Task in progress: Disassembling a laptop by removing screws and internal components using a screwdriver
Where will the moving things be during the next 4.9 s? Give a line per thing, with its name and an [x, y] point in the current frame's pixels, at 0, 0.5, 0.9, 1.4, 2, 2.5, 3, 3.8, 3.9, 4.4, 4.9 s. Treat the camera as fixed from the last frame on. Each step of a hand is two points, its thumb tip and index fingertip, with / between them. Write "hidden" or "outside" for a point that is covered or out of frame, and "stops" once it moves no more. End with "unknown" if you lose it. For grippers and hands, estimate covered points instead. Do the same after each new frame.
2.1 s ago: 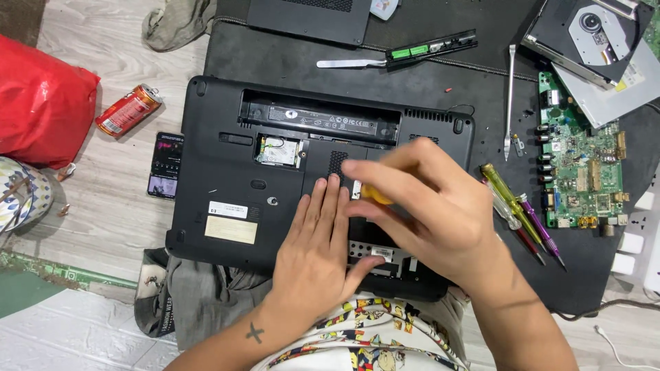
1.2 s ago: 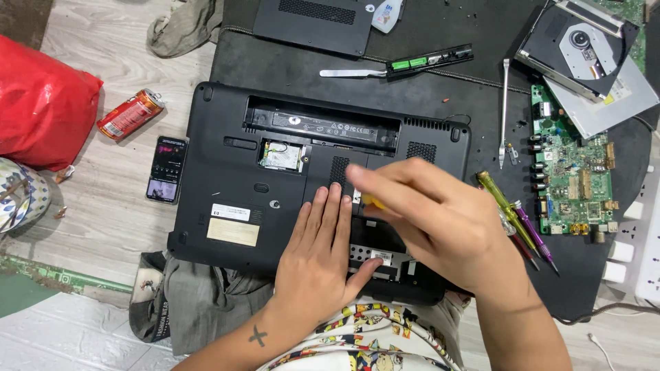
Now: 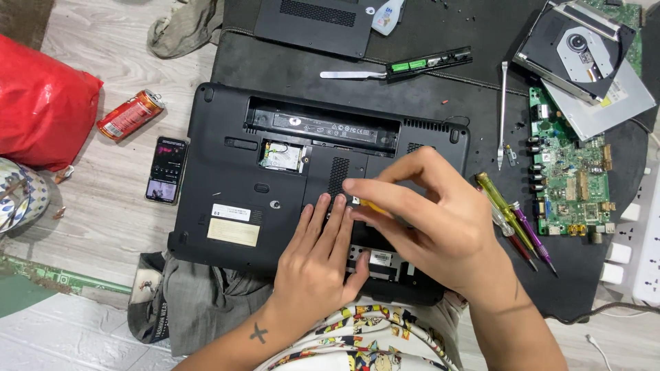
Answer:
yellow-handled screwdriver: [374, 206] [381, 193] [383, 191] [383, 191] [377, 202] [381, 205] [381, 199] [507, 209] [503, 213] [495, 213] [487, 212]
left hand: [365, 255]/[348, 211] [362, 254]/[347, 210] [363, 255]/[348, 210] [362, 254]/[349, 209] [360, 253]/[347, 209] [360, 253]/[347, 210] [361, 253]/[348, 209] [379, 231]/[358, 178] [381, 231]/[358, 179] [370, 219]/[355, 188] [366, 213]/[358, 179]
right hand: [359, 209]/[350, 186] [369, 199]/[364, 172] [363, 201]/[368, 162] [372, 208]/[368, 150] [368, 212]/[357, 183] [380, 216]/[362, 186] [377, 215]/[372, 188] [530, 208]/[568, 169] [530, 213]/[562, 173] [517, 211]/[541, 174] [507, 210]/[529, 171]

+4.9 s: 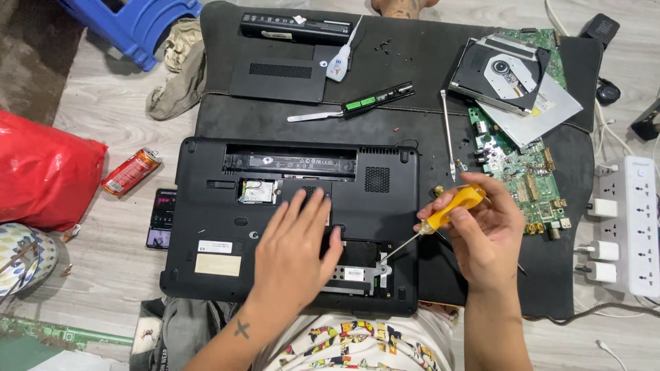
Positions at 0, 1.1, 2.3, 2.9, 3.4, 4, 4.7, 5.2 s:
yellow-handled screwdriver: [439, 217] [432, 217] [432, 215] [427, 212] [422, 210] [474, 217] [528, 220] [517, 222]
left hand: [336, 232]/[326, 202] [317, 240]/[312, 178] [334, 245]/[318, 180] [344, 236]/[316, 174] [330, 243]/[291, 178] [323, 240]/[293, 184] [299, 165]/[297, 137] [284, 110]/[293, 50]
right hand: [456, 213]/[466, 177] [444, 214]/[455, 176] [443, 212]/[459, 175] [439, 211]/[458, 171] [435, 207]/[451, 168] [498, 210]/[521, 170] [539, 204]/[550, 166] [524, 206]/[523, 182]

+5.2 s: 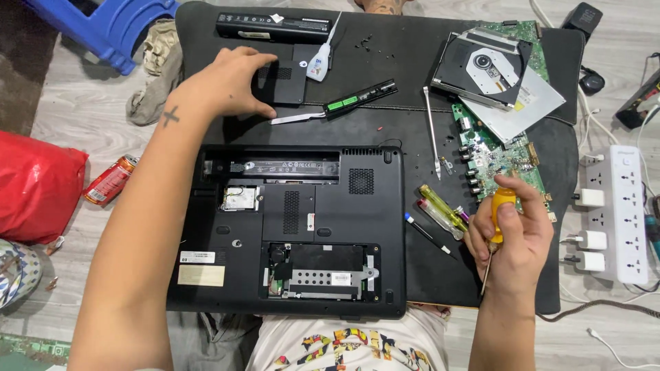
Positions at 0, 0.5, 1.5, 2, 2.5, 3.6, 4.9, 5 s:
yellow-handled screwdriver: [499, 222] [492, 223] [484, 217] [449, 207] [292, 222] [262, 221] [253, 155] [254, 155]
small black cover panel: [305, 55] [297, 57] [289, 53] [242, 85] [245, 209] [221, 204] [230, 197] [229, 196]
large black vented cover panel: [270, 82] [267, 93] [265, 99] stops
left hand: [266, 118]/[272, 58] [278, 70]/[277, 48] [275, 67]/[273, 36] [226, 110]/[225, 75] [239, 234]/[237, 195] [221, 223]/[219, 193] [260, 216]/[260, 191] [260, 216]/[260, 192]
right hand: [504, 205]/[502, 181] [492, 208]/[493, 181] [480, 207]/[479, 182] [444, 222]/[431, 195] [284, 228]/[276, 209] [274, 226]/[248, 205] [249, 173]/[236, 130] [251, 174]/[236, 132]

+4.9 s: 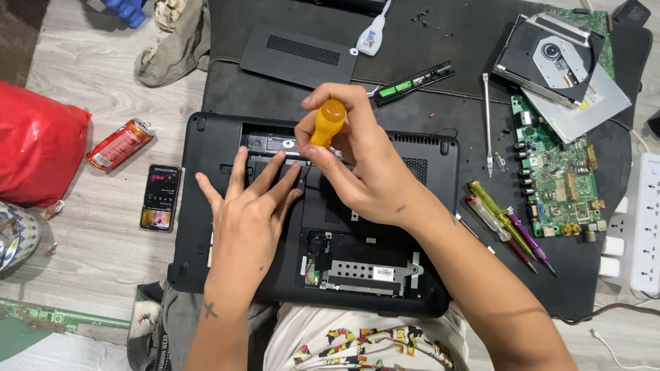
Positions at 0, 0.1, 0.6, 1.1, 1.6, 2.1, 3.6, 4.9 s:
yellow-handled screwdriver: [324, 132] [324, 132] [319, 132] [323, 128] [292, 166] [272, 150] [266, 130] hidden
left hand: [300, 195]/[301, 168] [301, 195]/[302, 169] [299, 195]/[300, 169] [298, 197]/[301, 170] [298, 197]/[294, 185] [295, 196]/[296, 177] stops
right hand: [312, 151]/[312, 102] [314, 153]/[311, 104] [309, 151]/[303, 106] [309, 147]/[302, 88] [288, 182]/[263, 153] [274, 162]/[233, 134] [309, 167]/[233, 148] [284, 164]/[246, 136]

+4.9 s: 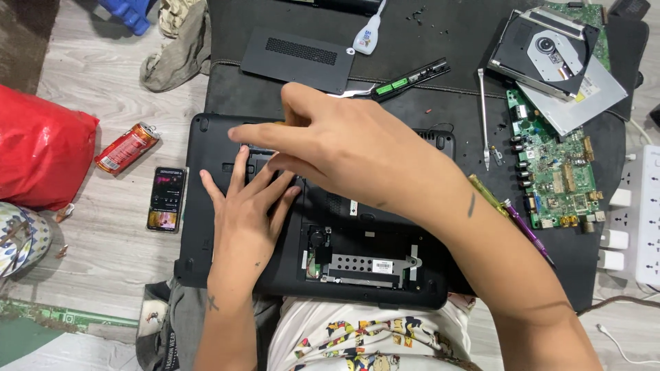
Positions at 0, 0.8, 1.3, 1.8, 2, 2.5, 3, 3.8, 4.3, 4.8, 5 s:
yellow-handled screwdriver: hidden hidden [272, 143] [283, 140] [280, 139] [272, 136] [289, 150] hidden hidden hidden hidden
left hand: [297, 194]/[297, 170] [290, 199]/[292, 182] [296, 208]/[289, 183] [305, 216]/[295, 185] [302, 215]/[290, 190] [306, 213]/[297, 188] [307, 209]/[291, 175] [304, 211]/[292, 171] [282, 167]/[266, 150] [281, 172]/[278, 166] [275, 179]/[286, 172]
right hand: [281, 159]/[244, 132] [291, 181]/[222, 111] [278, 181]/[223, 148] [267, 171]/[241, 135] [278, 189]/[225, 122] [251, 160]/[239, 129] [271, 167]/[253, 113] [301, 175]/[235, 116] [270, 176]/[217, 95] [264, 159]/[225, 109] [281, 169]/[237, 128]

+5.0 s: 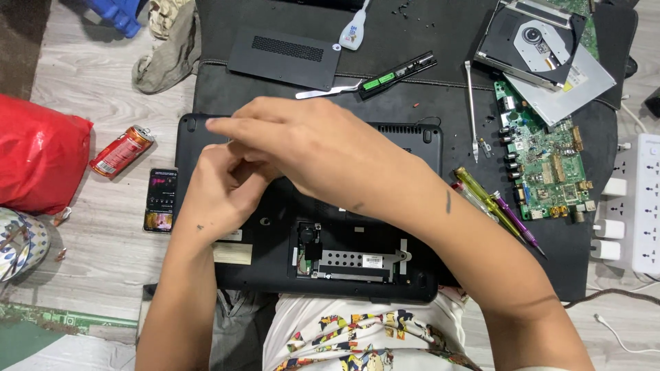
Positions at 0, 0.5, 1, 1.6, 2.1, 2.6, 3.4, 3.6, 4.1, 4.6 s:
yellow-handled screwdriver: hidden hidden hidden hidden [231, 145] [232, 143] [529, 62] [652, 106] [627, 135] [640, 148]
left hand: [265, 176]/[275, 168] [260, 173]/[267, 172] [275, 170]/[267, 149] [259, 174]/[252, 179] [249, 178]/[245, 175] [244, 178]/[238, 182] [381, 170]/[390, 153] [461, 155]/[452, 150] [454, 142]/[450, 145] [450, 143]/[455, 135]
right hand: [263, 166]/[216, 126] [275, 172]/[209, 136] [257, 160]/[231, 120] [260, 168]/[215, 133] [244, 171]/[220, 139] [250, 177]/[204, 123] [556, 34]/[619, 5] outside outside outside

